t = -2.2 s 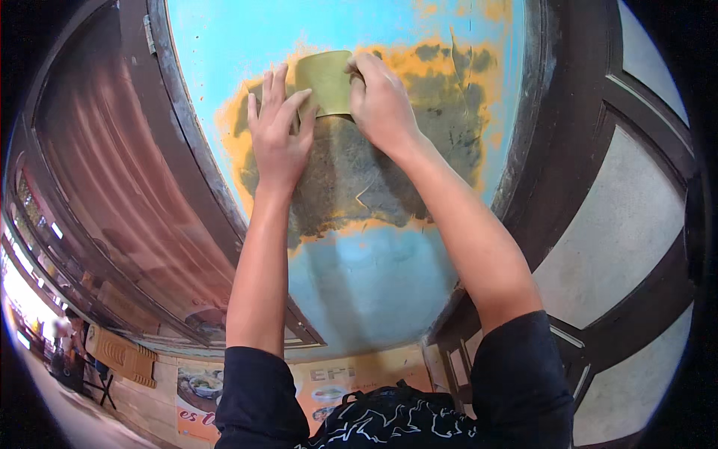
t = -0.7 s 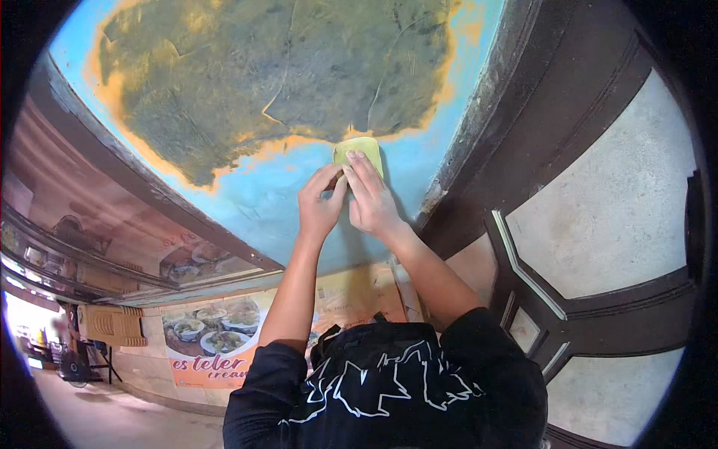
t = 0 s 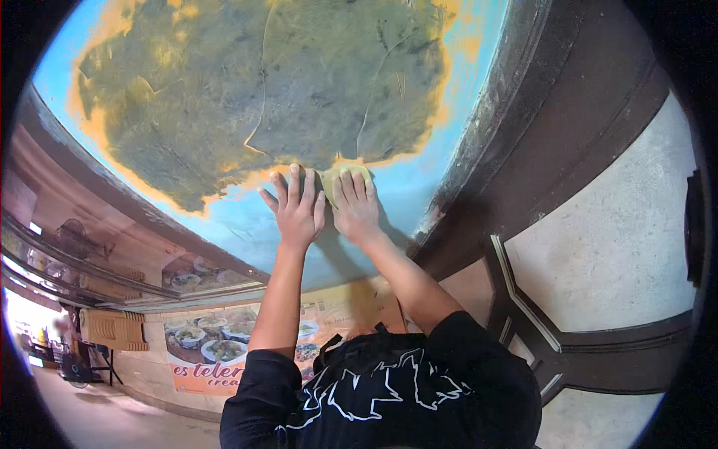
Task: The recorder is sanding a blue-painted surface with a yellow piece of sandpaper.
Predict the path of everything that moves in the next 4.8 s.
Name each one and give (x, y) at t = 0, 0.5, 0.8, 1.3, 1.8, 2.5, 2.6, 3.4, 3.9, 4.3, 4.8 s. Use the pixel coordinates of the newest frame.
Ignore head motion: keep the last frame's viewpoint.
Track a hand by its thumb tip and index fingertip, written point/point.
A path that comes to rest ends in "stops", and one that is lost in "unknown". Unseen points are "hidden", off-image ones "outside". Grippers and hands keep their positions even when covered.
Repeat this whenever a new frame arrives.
yellow sandpaper: (348, 181) (394, 178) (404, 176) (392, 179) (404, 160) (400, 177) (408, 164) (404, 166) (412, 165) stops
left hand: (319, 193)/(313, 172) (332, 184)/(315, 164) (329, 183)/(311, 164) (331, 184)/(314, 166) (331, 184)/(314, 167) (335, 184)/(319, 167) (335, 185)/(319, 168) (338, 182)/(323, 165) (369, 191)/(350, 164) (376, 199)/(352, 165) (376, 201)/(350, 166)
right hand: (338, 203)/(335, 179) (371, 196)/(386, 170) (378, 193)/(391, 170) (374, 198)/(383, 172) (382, 187)/(393, 160) (383, 196)/(393, 169) (384, 190)/(395, 162) (386, 193)/(396, 164) (390, 190)/(402, 163) stops

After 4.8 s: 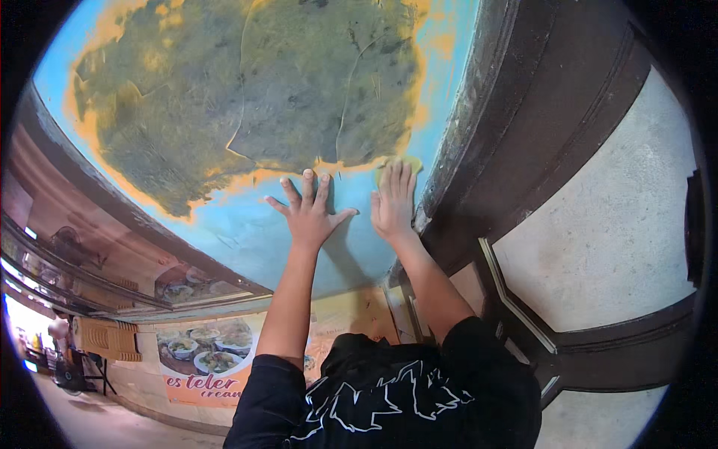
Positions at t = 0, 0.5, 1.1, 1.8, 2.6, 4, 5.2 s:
yellow sandpaper: (398, 172) (401, 185) (371, 184) (404, 183) (408, 169) (393, 184) (416, 175)
right hand: (370, 196)/(384, 168) (372, 203)/(385, 176) (354, 209)/(362, 181) (378, 201)/(390, 175) (379, 192)/(391, 165) (372, 204)/(384, 176) (391, 194)/(406, 169)

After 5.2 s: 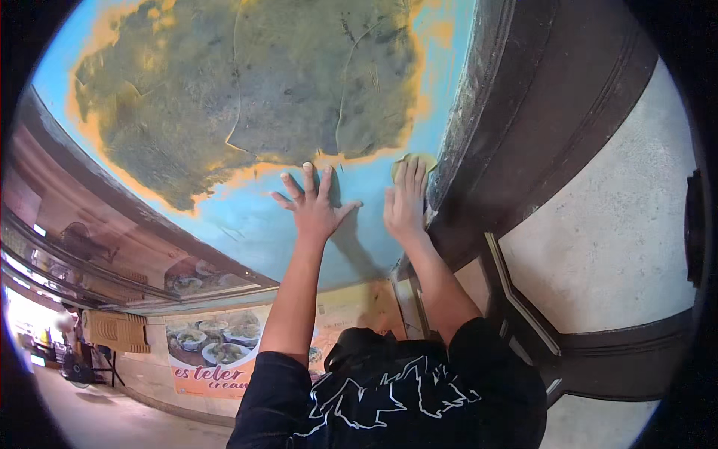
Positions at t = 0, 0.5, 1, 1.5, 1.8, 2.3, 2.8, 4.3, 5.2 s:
yellow sandpaper: (413, 168) (394, 181) (384, 178) (379, 178) (393, 178) (383, 181) (378, 179) (393, 167) (395, 169)
right hand: (387, 189)/(403, 162) (371, 201)/(384, 172) (364, 197)/(377, 169) (358, 201)/(369, 171) (371, 198)/(385, 170) (364, 202)/(377, 172) (357, 203)/(369, 174) (368, 191)/(383, 164) (367, 193)/(381, 165)

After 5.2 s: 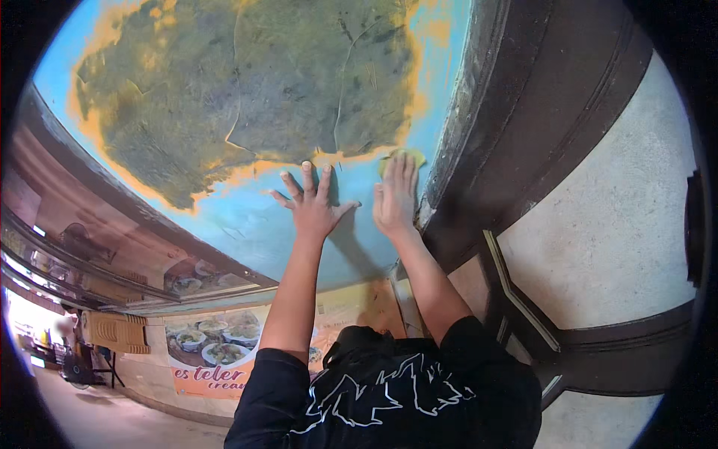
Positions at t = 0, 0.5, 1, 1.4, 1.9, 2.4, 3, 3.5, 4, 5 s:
yellow sandpaper: (402, 164) (403, 170) (398, 179) (407, 170) (399, 180) (387, 183) (367, 174) (374, 165) (384, 165) (394, 170)
right hand: (373, 188)/(387, 160) (374, 192)/(387, 165) (374, 199)/(387, 172) (379, 191)/(393, 165) (373, 199)/(386, 173) (365, 200)/(378, 174) (351, 199)/(360, 171) (358, 192)/(366, 163) (365, 190)/(376, 163) (371, 191)/(384, 165)

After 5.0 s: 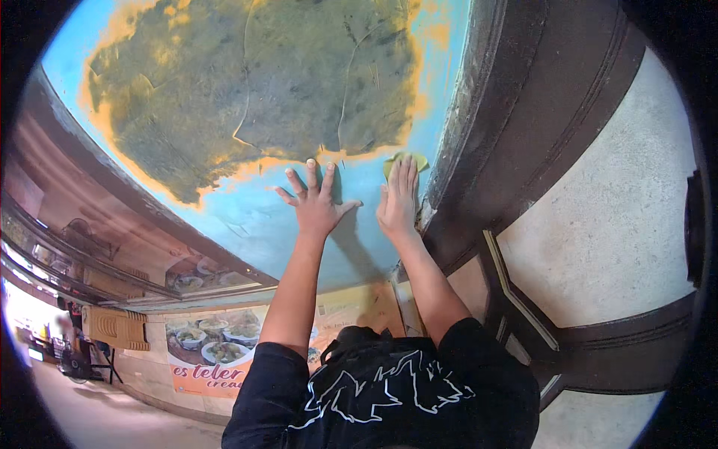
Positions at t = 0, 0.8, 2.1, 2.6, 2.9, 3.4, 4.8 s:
left hand: (358, 203)/(331, 164) (369, 202)/(343, 160) (369, 201)/(345, 161) stops

